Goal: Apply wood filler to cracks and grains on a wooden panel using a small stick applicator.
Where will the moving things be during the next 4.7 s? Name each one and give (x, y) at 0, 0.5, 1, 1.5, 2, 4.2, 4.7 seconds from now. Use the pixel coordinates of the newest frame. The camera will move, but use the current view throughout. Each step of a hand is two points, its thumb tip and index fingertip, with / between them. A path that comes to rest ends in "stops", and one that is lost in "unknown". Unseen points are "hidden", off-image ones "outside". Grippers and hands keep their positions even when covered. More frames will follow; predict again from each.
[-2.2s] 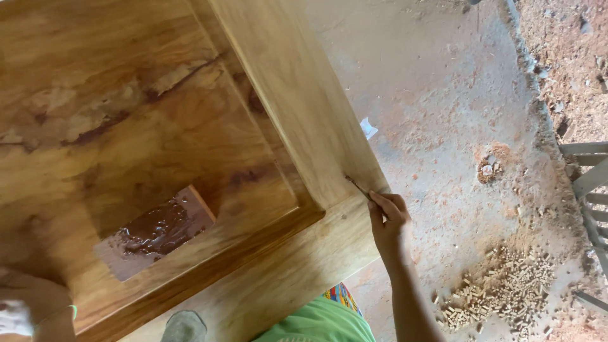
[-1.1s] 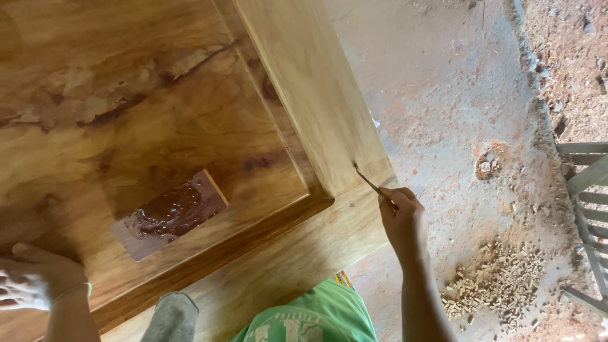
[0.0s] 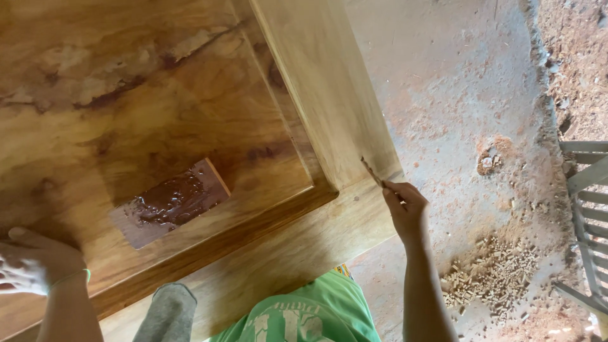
small stick applicator: (374, 176) (374, 177) (380, 178) (373, 178) (376, 177) (341, 186) (249, 210)
left hand: (9, 233)/(3, 236) (11, 232)/(9, 239) (13, 232)/(8, 238) (13, 231)/(18, 242) (15, 232)/(10, 239) (13, 185)/(1, 206) (4, 230)/outside
right hand: (386, 193)/(383, 185) (386, 193)/(382, 187) (387, 191)/(387, 186) (377, 190)/(377, 187) (382, 190)/(382, 186) (341, 196)/(343, 187) (261, 219)/(261, 208)

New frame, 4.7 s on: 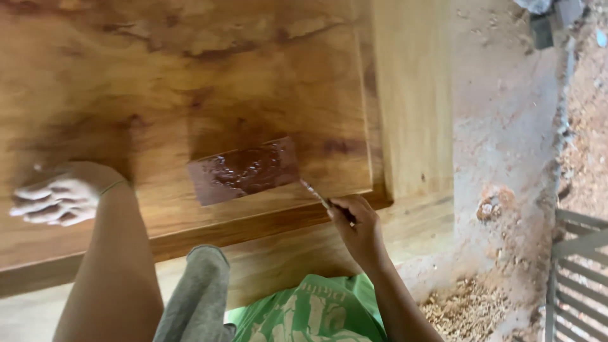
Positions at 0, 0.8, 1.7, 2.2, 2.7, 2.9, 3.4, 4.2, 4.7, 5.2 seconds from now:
small stick applicator: (320, 199) (273, 180) (259, 184) (288, 168) (385, 93) (387, 87) (382, 83) (378, 89) (386, 85) (381, 91)
left hand: (54, 156)/(32, 182) (49, 164)/(23, 195) (45, 166)/(20, 197) (55, 174)/(75, 183) (56, 174)/(65, 185) stops
right hand: (331, 210)/(332, 199) (289, 194)/(286, 185) (275, 197)/(272, 188) (300, 179)/(296, 173) (388, 112)/(391, 99) (392, 105)/(393, 89) (386, 106)/(386, 89) (388, 112)/(383, 92) (393, 101)/(391, 86) (389, 108)/(383, 92)

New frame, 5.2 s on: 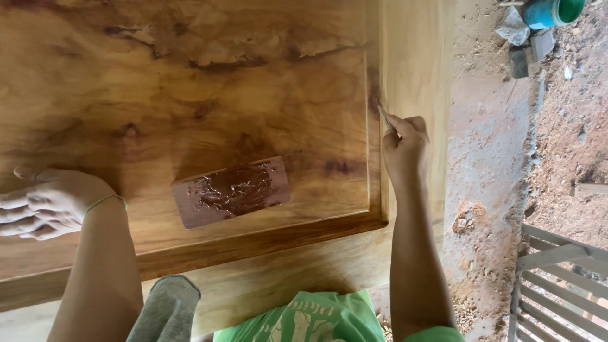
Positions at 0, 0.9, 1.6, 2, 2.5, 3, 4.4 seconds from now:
small stick applicator: (385, 116) (381, 116) (382, 131) (383, 122) (382, 128) (388, 125) (384, 108)
right hand: (392, 133)/(387, 117) (387, 137)/(385, 118) (387, 149)/(384, 134) (394, 140)/(394, 125) (387, 142)/(386, 131) (397, 142)/(392, 130) (385, 118)/(380, 123)

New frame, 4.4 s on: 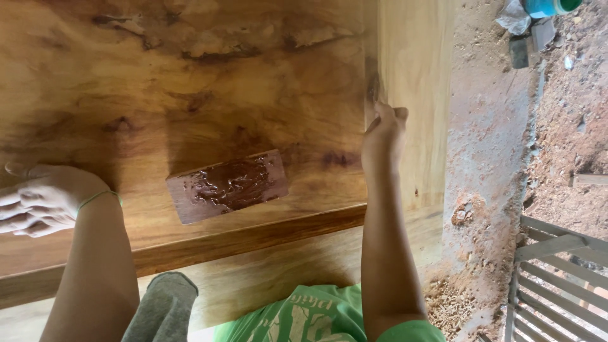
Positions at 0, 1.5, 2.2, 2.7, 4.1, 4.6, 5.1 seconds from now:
small stick applicator: (382, 99) (381, 103) (378, 115) (386, 106) (384, 120) (389, 117) (388, 123)
left hand: (28, 170)/(34, 185) (26, 169)/(28, 186) (26, 170)/(23, 186) (24, 168)/(29, 184) (28, 169)/(30, 185) (28, 169)/(16, 189) (29, 171)/(14, 193)
right hand: (383, 109)/(378, 114) (381, 117)/(380, 113) (385, 127)/(380, 116) (394, 120)/(391, 110) (393, 133)/(389, 122) (399, 133)/(398, 123) (398, 140)/(398, 128)

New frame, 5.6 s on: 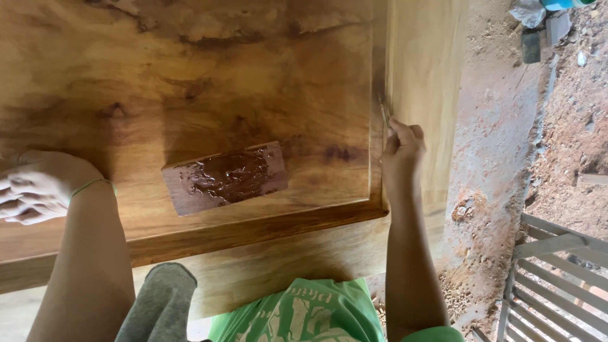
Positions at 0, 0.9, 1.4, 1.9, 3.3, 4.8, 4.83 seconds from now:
small stick applicator: (385, 114) (381, 109) (392, 97) (291, 175) (259, 192) (379, 97) (379, 95)
left hand: (20, 158)/outside (17, 161)/(18, 172) (18, 159)/(18, 175) (5, 152)/outside (9, 143)/outside (22, 155)/(29, 171) (22, 156)/(29, 172)
right hand: (394, 135)/(389, 120) (387, 132)/(384, 118) (394, 118)/(396, 107) (308, 189)/(304, 164) (280, 202)/(274, 198) (377, 117)/(384, 100) (376, 115)/(383, 100)

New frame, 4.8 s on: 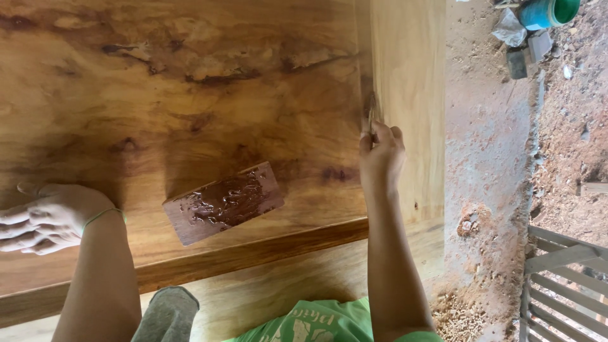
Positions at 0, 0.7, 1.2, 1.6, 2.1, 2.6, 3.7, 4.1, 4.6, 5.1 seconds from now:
small stick applicator: (371, 118) (372, 120) (378, 120) (377, 115) (375, 119) (380, 114) (381, 113) (377, 123) stops
left hand: (37, 190)/(42, 204) (25, 187)/(13, 214) (31, 183)/(51, 199) (38, 186)/(41, 200) (38, 186)/(44, 201) (33, 190)/(40, 203) (34, 187)/(46, 201) (35, 188)/(37, 205) stops
right hand: (369, 136)/(374, 122) (369, 141)/(367, 129) (378, 134)/(379, 119) (380, 132)/(378, 119) (378, 135)/(376, 124) (385, 132)/(384, 119) (385, 130)/(383, 118) (384, 139)/(380, 128) (385, 138)/(382, 128) (386, 144)/(382, 131)

